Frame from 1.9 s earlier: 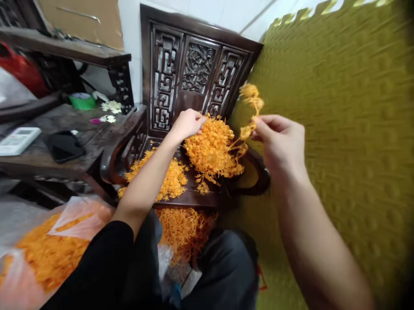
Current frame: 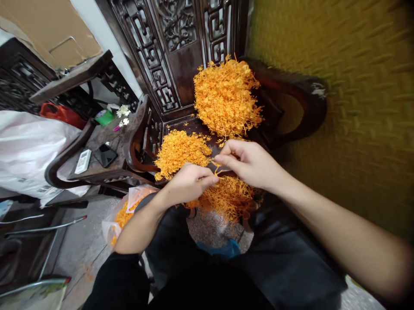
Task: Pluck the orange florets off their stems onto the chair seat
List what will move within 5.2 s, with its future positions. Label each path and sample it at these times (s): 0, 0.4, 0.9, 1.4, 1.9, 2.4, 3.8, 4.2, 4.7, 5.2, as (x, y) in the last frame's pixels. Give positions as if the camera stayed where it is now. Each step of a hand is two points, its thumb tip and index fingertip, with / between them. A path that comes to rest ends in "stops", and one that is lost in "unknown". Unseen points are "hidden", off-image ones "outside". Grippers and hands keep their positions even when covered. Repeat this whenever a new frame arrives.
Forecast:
orange flower sprig: (217, 172) (196, 179) (208, 164) (205, 167) (206, 160) (197, 153) (217, 160) (217, 154) (199, 157) (203, 142)
handful of orange florets: hidden (272, 124) hidden hidden hidden (278, 114) hidden hidden (275, 130) (260, 140)
left hand: (221, 176)/(210, 189) (212, 150)/(214, 157) (206, 136)/(219, 140) (208, 138)/(197, 140) (200, 125)/(192, 131) (193, 128)/(187, 135) (206, 131)/(197, 123) (227, 158)/(219, 158) (205, 137)/(200, 144) (209, 131)/(206, 136)
right hand: (209, 160)/(223, 167) (258, 108)/(263, 116) (207, 156)/(209, 157) (218, 142)/(225, 151) (224, 130)/(217, 132) (250, 112)/(250, 120) (219, 149)/(225, 156) (219, 144)/(225, 149) (254, 120)/(251, 118) (221, 142)/(226, 149)

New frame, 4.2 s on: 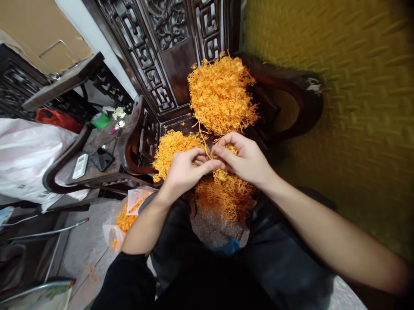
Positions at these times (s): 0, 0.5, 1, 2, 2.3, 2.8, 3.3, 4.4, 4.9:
orange flower sprig: (210, 157) (191, 161) (196, 145) (165, 136) (166, 138) (136, 140) (146, 172) (167, 137) (174, 145)
handful of orange florets: hidden (266, 131) (252, 142) (227, 162) (216, 181) (211, 175) (205, 168) (220, 165) (227, 164)
left hand: (220, 161)/(212, 160) (196, 140)/(192, 147) (200, 134)/(198, 139) (169, 127)/(169, 132) (175, 131)/(176, 135) (136, 125)/(139, 129) (184, 147)/(179, 144) (176, 118)/(184, 123) (192, 124)/(204, 122)
right hand: (210, 147)/(218, 151) (246, 122)/(243, 119) (213, 145)/(219, 151) (224, 158)/(207, 150) (208, 175)/(196, 174) (190, 185)/(184, 190) (186, 167)/(198, 178) (208, 163)/(200, 166) (205, 159)/(211, 175)

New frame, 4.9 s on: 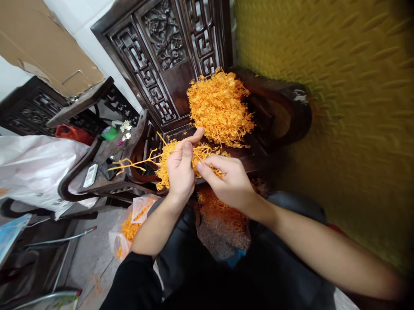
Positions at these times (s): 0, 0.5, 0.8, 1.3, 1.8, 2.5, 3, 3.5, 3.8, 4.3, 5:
orange flower sprig: (169, 157) (196, 161) (212, 162) (194, 168) (195, 165) (201, 172) (195, 170) (190, 165) (193, 166) (188, 170) (184, 170)
handful of orange florets: (217, 172) (220, 185) (224, 179) (230, 170) (235, 163) (242, 135) (241, 146) (224, 163) (217, 168) (244, 141) (222, 159)
left hand: (184, 138)/(196, 136) (207, 188)/(219, 205) (214, 203)/(223, 196) (209, 157)/(207, 158) (205, 173)/(205, 171) (207, 183)/(202, 188) (204, 184)/(196, 190) (190, 176)/(190, 182) (193, 173)/(193, 180) (191, 178)/(190, 183) (185, 177)/(180, 184)
right hand: (196, 168)/(204, 182) (203, 161)/(210, 183) (207, 158)/(205, 169) (197, 174)/(206, 187) (220, 148)/(216, 145) (227, 121)/(235, 135) (221, 144)/(217, 141) (209, 150)/(203, 146) (210, 141)/(204, 159) (234, 126)/(240, 132) (217, 141)/(220, 145)

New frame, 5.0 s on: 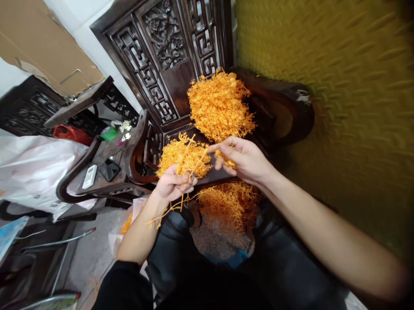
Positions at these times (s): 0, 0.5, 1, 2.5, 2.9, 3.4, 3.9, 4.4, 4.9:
orange flower sprig: (188, 171) (194, 178) (200, 181) (200, 192) (199, 197) (195, 199) (191, 175) (196, 171) (192, 167)
handful of orange florets: (226, 159) (241, 152) (228, 165) (230, 166) (237, 161) (260, 134) (244, 157) (224, 158) (223, 156)
left hand: (189, 178)/(184, 185) (200, 192)/(192, 193) (208, 191)/(199, 191) (204, 207)/(196, 206) (207, 206)/(196, 207) (204, 206)/(192, 206) (203, 182)/(195, 187) (208, 178)/(200, 180) (206, 164)/(198, 172)
right hand: (222, 141)/(223, 145) (230, 132)/(236, 143) (209, 176)/(221, 180) (217, 163)/(222, 163) (220, 160)/(222, 163) (239, 130)/(248, 140) (218, 158)/(217, 161) (209, 159)/(217, 163) (235, 145)/(231, 143)

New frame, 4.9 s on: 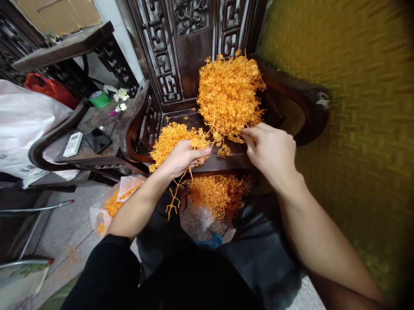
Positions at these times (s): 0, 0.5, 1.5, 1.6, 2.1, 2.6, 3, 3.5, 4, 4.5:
orange flower sprig: (197, 151) (203, 148) (201, 150) (199, 147) (201, 144) (206, 146) (208, 146) (208, 148) (213, 151) (227, 152)
handful of orange florets: (232, 145) (231, 144) (233, 153) (236, 152) (232, 152) (225, 153) (232, 162) (251, 156) (239, 156) hidden
left hand: (214, 150)/(203, 158) (220, 154)/(205, 163) (211, 149)/(210, 145) (211, 147)/(206, 145) (214, 146)/(205, 140) (220, 146)/(200, 140) (222, 141)/(204, 136) (227, 144)/(211, 141) (226, 160)/(208, 146) (220, 157)/(216, 149)
right hand: (245, 136)/(240, 134) (217, 144)/(214, 136) (218, 151)/(212, 141) (220, 147)/(214, 140) (218, 147)/(213, 142) (213, 156)/(215, 146) (218, 162)/(224, 161) (234, 154)/(250, 146) (230, 161)/(235, 150) (230, 161)/(234, 155)

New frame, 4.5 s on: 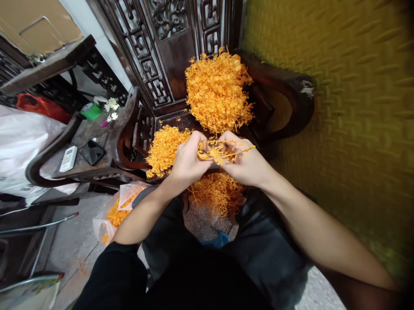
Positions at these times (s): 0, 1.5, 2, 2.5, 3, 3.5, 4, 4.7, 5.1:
orange flower sprig: (215, 152) (198, 157) (200, 150) (181, 133) (204, 142) (175, 120) (195, 145) (202, 146) (205, 153)
handful of orange florets: hidden (227, 145) (221, 149) (231, 145) (229, 137) (238, 152) (237, 150) (227, 148) (230, 147)
left hand: (209, 158)/(204, 151) (212, 144)/(207, 140) (203, 139)/(197, 137) (190, 122)/(186, 120) (211, 135)/(214, 132) (187, 113)/(184, 118) (194, 151)/(211, 129) (208, 140)/(199, 136) (209, 147)/(206, 139)
right hand: (219, 161)/(221, 155) (208, 149)/(212, 142) (206, 146)/(207, 151) (210, 141)/(214, 144) (211, 131)/(220, 142) (228, 132)/(219, 141) (228, 137)/(218, 125) (209, 145)/(202, 131) (211, 142)/(210, 146)

